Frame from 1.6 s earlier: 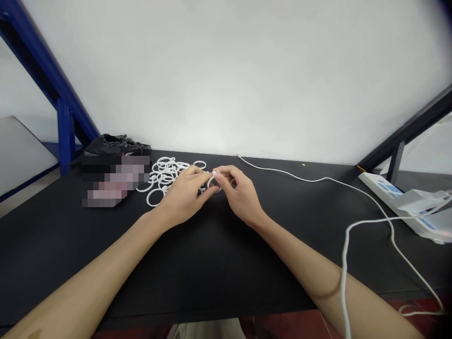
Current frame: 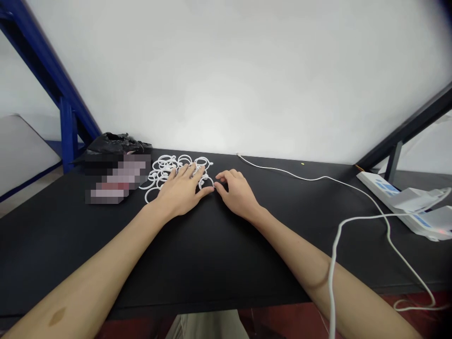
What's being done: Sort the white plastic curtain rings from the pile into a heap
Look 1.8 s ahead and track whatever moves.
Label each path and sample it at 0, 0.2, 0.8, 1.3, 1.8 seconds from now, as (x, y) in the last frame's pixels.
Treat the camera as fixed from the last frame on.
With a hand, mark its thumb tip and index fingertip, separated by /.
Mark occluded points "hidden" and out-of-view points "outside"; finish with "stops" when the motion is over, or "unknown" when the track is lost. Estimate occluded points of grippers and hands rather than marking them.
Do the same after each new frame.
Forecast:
white plastic curtain ring: (207, 184) (207, 184) (216, 180) (210, 184) (209, 186)
left hand: (211, 187)/(203, 167) (213, 188)/(206, 170) (210, 186)/(201, 166) (207, 186)/(200, 170) (208, 182)/(198, 177)
right hand: (217, 183)/(216, 180) (216, 184)/(216, 181) (220, 179)/(226, 186) (213, 184)/(216, 183) (212, 186)/(214, 181)

